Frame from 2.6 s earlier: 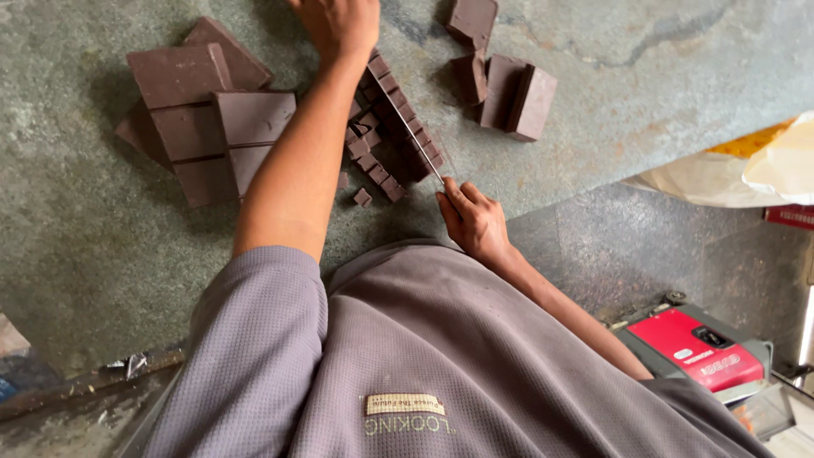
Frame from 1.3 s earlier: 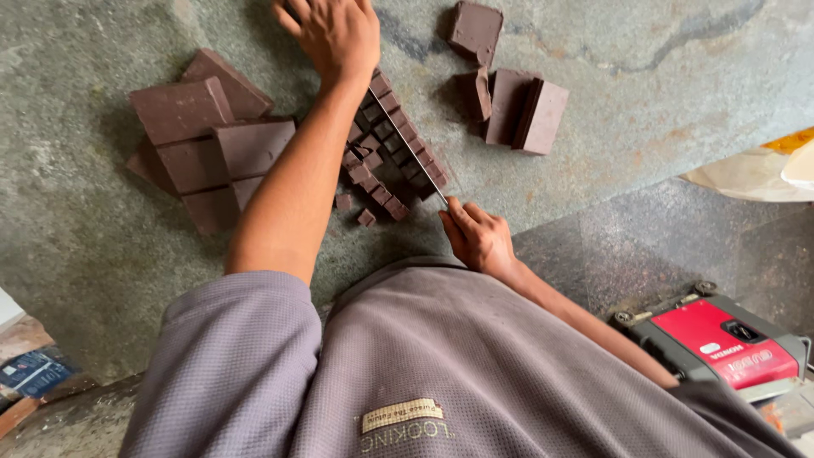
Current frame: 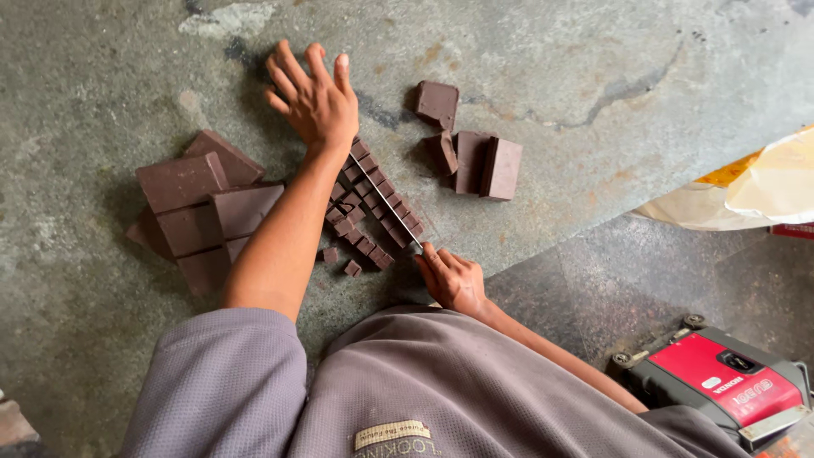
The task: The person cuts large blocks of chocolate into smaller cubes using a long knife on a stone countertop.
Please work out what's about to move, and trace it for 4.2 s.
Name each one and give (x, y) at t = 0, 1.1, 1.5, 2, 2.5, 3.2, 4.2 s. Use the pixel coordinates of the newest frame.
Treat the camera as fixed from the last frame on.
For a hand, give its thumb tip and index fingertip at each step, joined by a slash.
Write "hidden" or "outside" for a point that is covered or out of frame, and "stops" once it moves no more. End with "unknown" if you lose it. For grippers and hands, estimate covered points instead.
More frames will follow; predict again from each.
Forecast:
long knife with green handle: (393, 211) (407, 217) (402, 217) (398, 205) (418, 182) (451, 182) (451, 178)
bunch of small chocolate cubes: (369, 210) (369, 210) (369, 210) (357, 202) (371, 191) (366, 199) (366, 199)
left hand: (339, 58)/(317, 49) (308, 143)/(290, 129) (386, 259)/(354, 231) (400, 244)/(390, 216) (390, 232)/(381, 212) (379, 270)/(338, 223) (368, 267)/(323, 230)
right hand: (419, 260)/(423, 245) (441, 258)/(437, 244) (437, 254)/(430, 249) (433, 259)/(431, 246) (450, 245)/(446, 234) (463, 225)/(461, 221) (475, 232)/(479, 230)

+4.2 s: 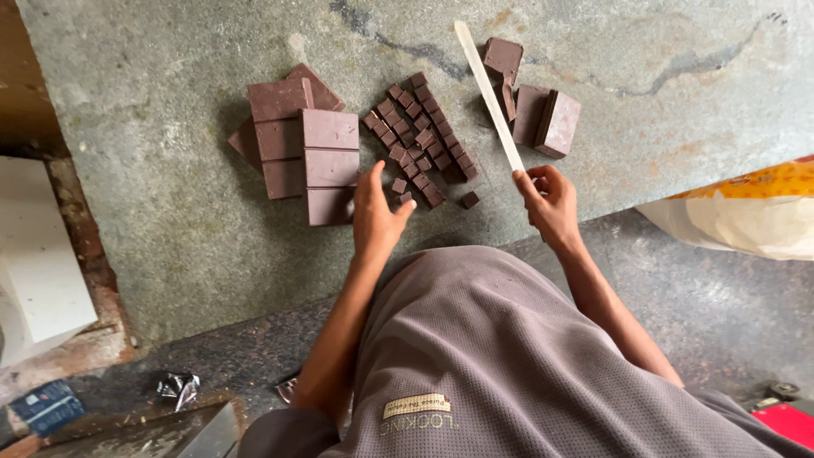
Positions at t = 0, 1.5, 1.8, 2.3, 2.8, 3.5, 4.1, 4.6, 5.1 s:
long knife with green handle: (501, 125) (454, 176) (466, 147) (473, 125) (529, 133) (599, 122) (605, 142) (533, 113) (401, 149)
bunch of small chocolate cubes: (417, 140) (405, 125) (418, 98) (447, 66) (423, 49) stops
narrow chocolate chunk: (506, 99) (506, 99) (506, 99) (506, 99) (506, 99) (500, 86) (478, 116) (407, 156) (393, 165)
left hand: (414, 202)/(378, 161) (371, 172)/(381, 167) (391, 127)/(389, 115) (375, 120)/(352, 75) (402, 55)/(387, 12) (501, 101)/(509, 51) (459, 126)/(453, 113) (403, 164)/(385, 141) (379, 142)/(367, 138)
right hand: (519, 177)/(524, 181) (489, 184)/(507, 184) (500, 160)/(520, 167) (501, 154)/(518, 166) (537, 177)/(543, 195) (567, 169)/(573, 193) (573, 174)/(578, 201) (535, 169)/(540, 168) (433, 189)/(431, 176)

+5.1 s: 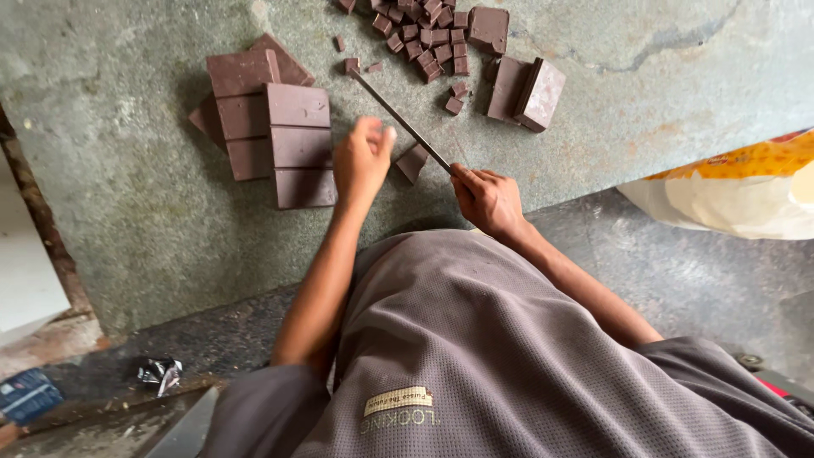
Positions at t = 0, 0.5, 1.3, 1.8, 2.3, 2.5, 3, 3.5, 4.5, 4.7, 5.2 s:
long knife with green handle: (421, 140) (413, 136) (414, 137) (413, 139) (411, 144) (412, 145) (410, 142) (406, 148) (403, 153) (404, 151) (415, 137)
left hand: (395, 132)/(382, 127) (397, 51)/(367, 19) (399, 44)/(381, 14) (403, 48)/(375, 17) (398, 54)/(379, 23) (398, 56)/(378, 24) (400, 55)/(378, 27) (393, 62)/(366, 31) (395, 66)/(373, 34) (393, 77)/(367, 44) (412, 175)/(406, 158)
right hand: (453, 180)/(451, 167) (443, 178)/(443, 169) (441, 180)/(439, 169) (442, 180)/(442, 171) (438, 185)/(438, 176) (439, 184)/(438, 174) (440, 184)/(440, 172) (436, 186)/(436, 176) (436, 191)/(434, 174) (437, 190)/(438, 176) (444, 181)/(446, 170)

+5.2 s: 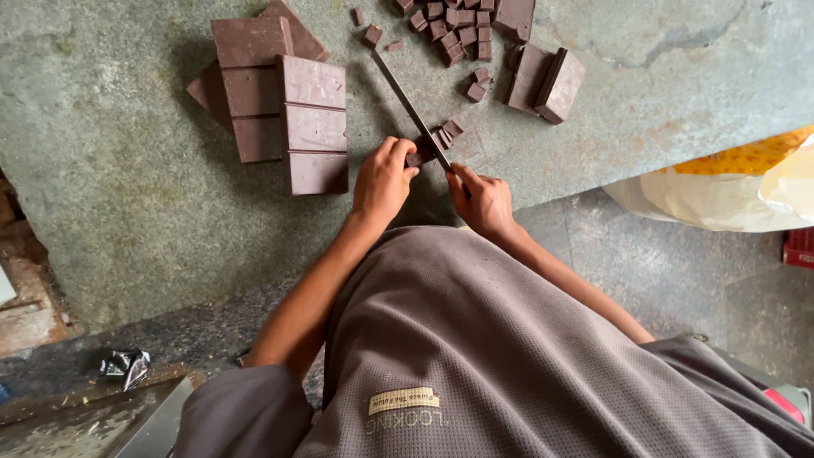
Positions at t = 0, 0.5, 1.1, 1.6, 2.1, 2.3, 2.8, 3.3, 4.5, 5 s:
long knife with green handle: (424, 130) (418, 132) (414, 123) (418, 130) (424, 124) (419, 126) (417, 129) (413, 133) (577, 153) (599, 151)
narrow chocolate chunk: (430, 145) (438, 130) (438, 130) (438, 130) (438, 130) (438, 130) (438, 130) (438, 130) hidden hidden
left hand: (417, 170)/(412, 152) (415, 48)/(383, 13) (420, 45)/(405, 6) (423, 45)/(397, 5) (407, 125)/(397, 111) (410, 64)/(380, 33) (410, 41)/(397, 4) (411, 46)/(396, 5) (496, 95)/(507, 60) (508, 72)/(526, 40)
right hand: (450, 178)/(452, 166) (442, 178)/(443, 165) (442, 176)/(442, 159) (443, 175)/(443, 160) (444, 170)/(446, 157) (440, 172)/(441, 160) (436, 173)/(437, 160) (433, 174)/(435, 157) (574, 184)/(566, 180) (592, 187)/(584, 178)

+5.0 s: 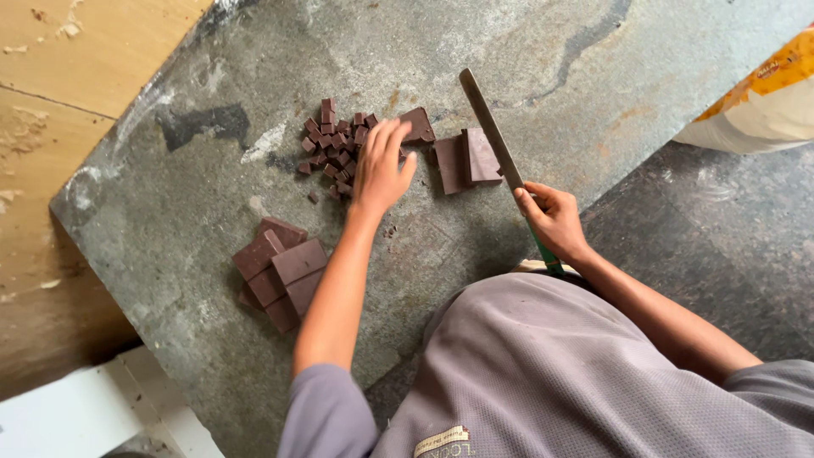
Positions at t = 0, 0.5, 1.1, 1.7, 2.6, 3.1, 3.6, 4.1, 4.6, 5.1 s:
long knife with green handle: (506, 163) (504, 158) (375, 232) (376, 248) (371, 245) (370, 243) (371, 242) (368, 244) (377, 239) (387, 254)
square chocolate chunk: (416, 125) (415, 155) (390, 234) stops
left hand: (407, 153)/(403, 126) (412, 174)/(403, 157) (343, 245)/(335, 242) (322, 208)/(296, 203) (310, 181)/(284, 177) (305, 183)/(281, 181) (305, 180)/(285, 179) (305, 183)/(281, 177) (301, 182)/(280, 182) (322, 215)/(296, 213)
right hand: (517, 194)/(514, 187) (514, 188)/(511, 183) (417, 252)/(411, 238) (412, 273)/(403, 261) (409, 265)/(397, 258) (410, 262)/(398, 251) (407, 258)/(395, 247) (405, 261)/(393, 250) (411, 261)/(405, 250) (419, 267)/(415, 255)

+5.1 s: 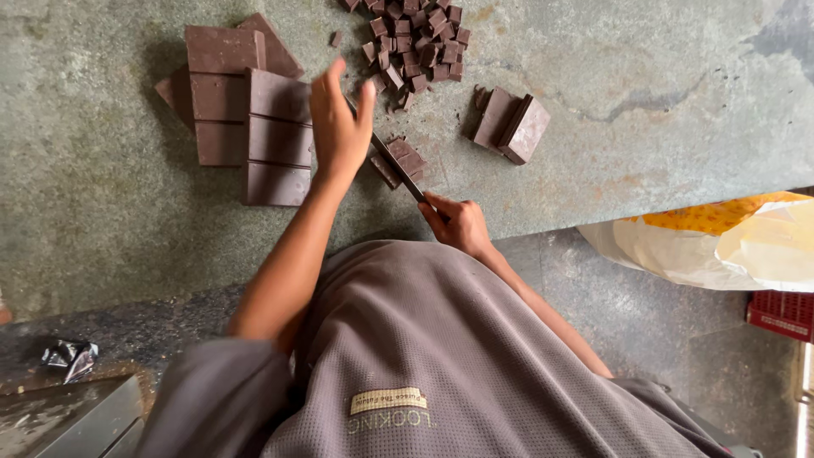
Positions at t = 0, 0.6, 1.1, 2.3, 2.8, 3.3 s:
long knife with green handle: (402, 174) (399, 177) (426, 155) (412, 147) (408, 147) (407, 142)
left hand: (373, 87)/(343, 61) (391, 192)/(372, 154) (392, 167)/(362, 134) (388, 40)/(364, 13) stops
right hand: (424, 207)/(425, 194) (424, 210)/(420, 201) (442, 192)/(443, 178) (431, 185)/(430, 169) stops

